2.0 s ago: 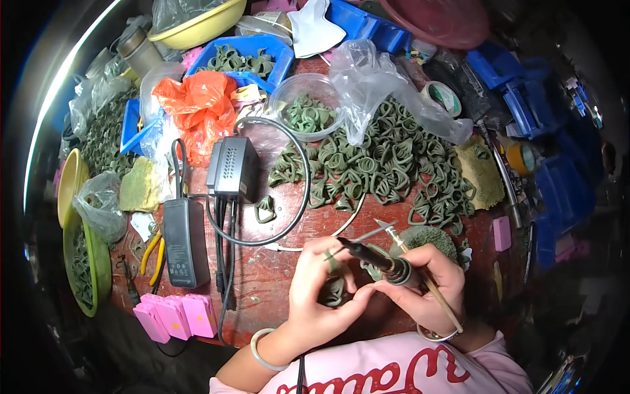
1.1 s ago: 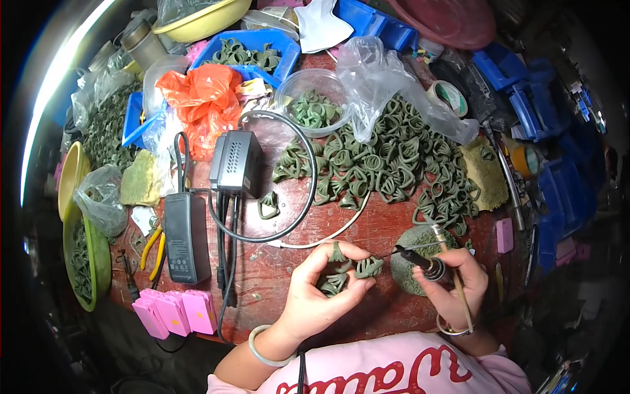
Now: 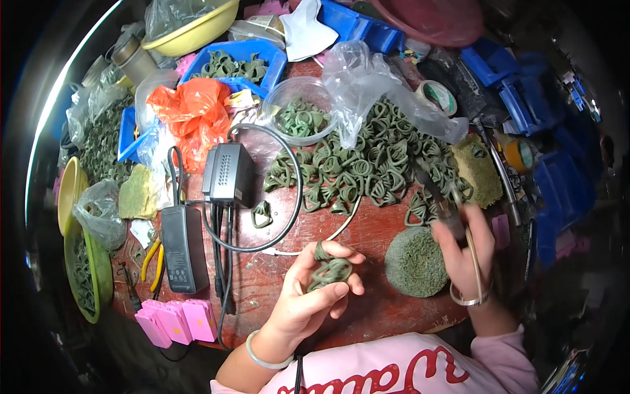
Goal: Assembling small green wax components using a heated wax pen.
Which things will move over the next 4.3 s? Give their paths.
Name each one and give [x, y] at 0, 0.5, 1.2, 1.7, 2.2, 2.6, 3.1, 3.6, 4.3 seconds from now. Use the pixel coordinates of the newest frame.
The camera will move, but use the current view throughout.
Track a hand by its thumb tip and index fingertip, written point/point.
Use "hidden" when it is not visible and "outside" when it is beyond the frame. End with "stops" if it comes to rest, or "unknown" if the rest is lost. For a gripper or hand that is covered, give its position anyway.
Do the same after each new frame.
heated wax pen: [440, 202] [407, 156] [435, 215] [402, 272] [461, 269] [423, 264] [417, 261] stops
wooden-handled craft knife: [470, 241] [441, 186] [466, 253] [435, 284] [470, 283] [458, 280] [452, 279] stops
green wax ring: hidden hidden hidden [372, 278] [366, 274] [363, 272] [356, 267] [355, 264] [346, 270]
left hand: [346, 287]/[344, 251] [345, 273]/[350, 272] [357, 278]/[354, 254] [368, 292]/[369, 267] [366, 291]/[359, 262] [366, 289]/[358, 263] [361, 282]/[351, 258] [346, 273]/[348, 251] [325, 262]/[350, 252]
right hand: [430, 224]/[446, 221] [405, 180]/[420, 171] [426, 245]/[443, 239] [390, 290]/[409, 275] [420, 275]/[423, 261] [421, 280]/[433, 262] stops

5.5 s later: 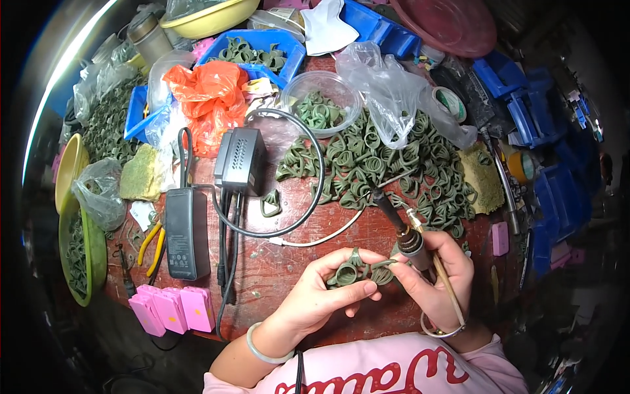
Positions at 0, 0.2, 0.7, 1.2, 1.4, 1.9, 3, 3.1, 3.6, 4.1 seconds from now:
heated wax pen: [403, 230] [400, 236] [402, 189] [420, 237] [399, 277] [425, 257] [406, 275] [407, 277] [410, 285] [425, 247]
wooden-handled craft knife: [439, 267] [437, 267] [442, 208] [453, 254] [437, 273] [447, 267] [439, 272] [438, 272] [438, 274] [444, 264]
bunch of green wax rings: [346, 273] [346, 273] [342, 274] [346, 269] [351, 284] [348, 279] [346, 277] [347, 279] [353, 286] [348, 278]
green wax ring: hidden hidden hidden [392, 264] [388, 266] [379, 271] [372, 270] [375, 277] [376, 288] [379, 272]
left hand: [372, 285]/[379, 257] [368, 285]/[377, 260] [365, 279]/[362, 270] [371, 279]/[368, 253] [378, 293]/[381, 275] [378, 291]/[380, 260] [366, 281]/[373, 257] [363, 277]/[375, 259] [363, 271]/[379, 270] [371, 288]/[376, 260]
right hand: [394, 266]/[407, 243] [392, 270]/[405, 248] [412, 210]/[423, 198] [413, 254]/[423, 243] [393, 274]/[408, 264] [400, 269]/[419, 259] [394, 278]/[414, 265] [390, 281]/[413, 266] [388, 283]/[411, 270] [395, 270]/[414, 257]

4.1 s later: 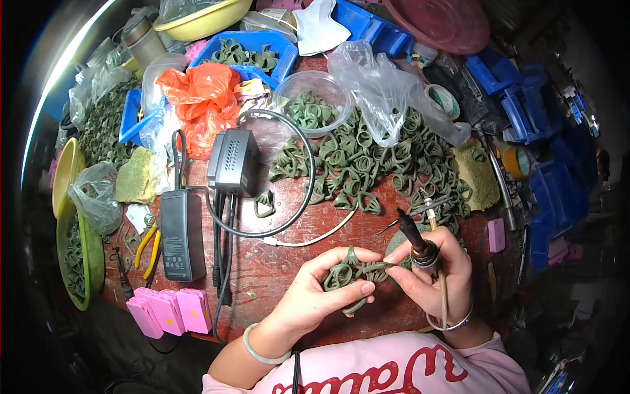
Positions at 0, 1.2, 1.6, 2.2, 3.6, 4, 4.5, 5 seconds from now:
heated wax pen: [419, 245] [373, 201] [380, 202] [400, 291] [398, 262] [412, 253] [411, 265] [411, 265]
wooden-handled craft knife: [439, 262] [414, 207] [423, 213] [431, 273] [435, 273] [452, 270] [449, 276] [448, 277]
bunch of green wax rings: [344, 278] [345, 276] [341, 274] [350, 280] [346, 279] [341, 270] [337, 265] [337, 265]
left hand: [367, 287]/[371, 259] [363, 279]/[365, 262] [362, 274]/[362, 256] [378, 294]/[376, 268] [375, 292]/[372, 261] [365, 277]/[361, 252] [360, 272]/[354, 247] [359, 272]/[353, 247]
right hand: [390, 268]/[409, 256] [384, 212]/[398, 199] [397, 220]/[408, 206] [386, 289]/[406, 279] [384, 282]/[402, 269] [412, 275]/[426, 256] [414, 281]/[432, 266] unknown

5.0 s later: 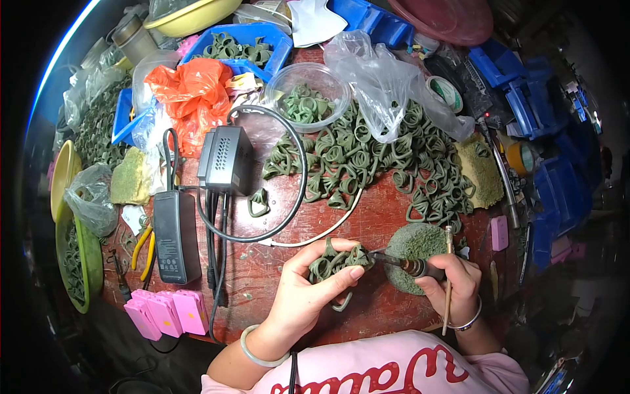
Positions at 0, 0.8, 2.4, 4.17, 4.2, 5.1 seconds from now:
heated wax pen: [411, 266] [409, 266] [443, 257] [413, 271] stops
wooden-handled craft knife: [450, 279] [449, 280] [477, 282] [450, 283] stops

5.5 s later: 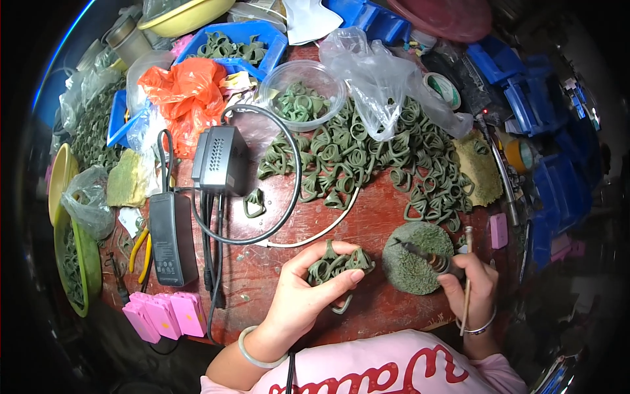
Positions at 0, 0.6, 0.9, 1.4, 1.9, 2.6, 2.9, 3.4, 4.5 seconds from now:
heated wax pen: [433, 260] [441, 259] [424, 274] [411, 269] [411, 270] [410, 268] [411, 268] hidden [443, 260]
wooden-handled craft knife: [468, 279] [478, 282] [459, 283] [450, 282] [450, 282] [450, 281] [450, 281] hidden [479, 283]
right hand: [433, 276]/[453, 267] [450, 276]/[469, 269] [425, 288]/[444, 275] [412, 284]/[433, 274] stops

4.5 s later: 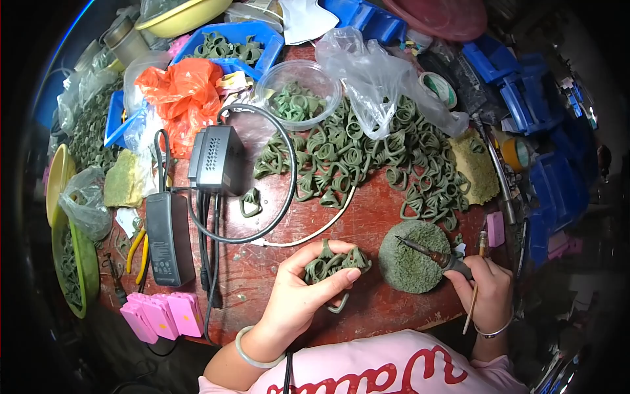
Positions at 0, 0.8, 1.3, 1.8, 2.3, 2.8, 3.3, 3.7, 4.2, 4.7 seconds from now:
heated wax pen: [439, 258] [440, 259] [410, 270] [405, 270] [405, 269] [406, 268] [405, 268] [423, 259] [396, 254] [461, 236]
wooden-handled craft knife: [476, 282] [478, 280] [448, 280] [446, 279] [446, 279] [447, 278] [447, 277] [455, 273] [432, 272] [466, 277]
bunch of green wax rings: [330, 268] [329, 268] [330, 267] [328, 267] [328, 266] [329, 266] [328, 266] [329, 268] [339, 275] [127, 301]
left hand: [355, 273]/[350, 248] [355, 273]/[350, 248] [354, 275]/[348, 248] [352, 274]/[347, 247] [353, 273]/[345, 246] [352, 274]/[346, 247] [351, 274]/[345, 246] [355, 274]/[350, 247] [363, 287]/[358, 257] [143, 296]/[133, 277]
right hand: [448, 274]/[467, 268] [448, 276]/[469, 268] [409, 285]/[433, 269] [407, 285]/[429, 270] [407, 285]/[429, 269] [408, 283]/[431, 270] [407, 283]/[430, 270] [416, 277]/[435, 264] [383, 282]/[400, 259] [415, 277]/[439, 263]

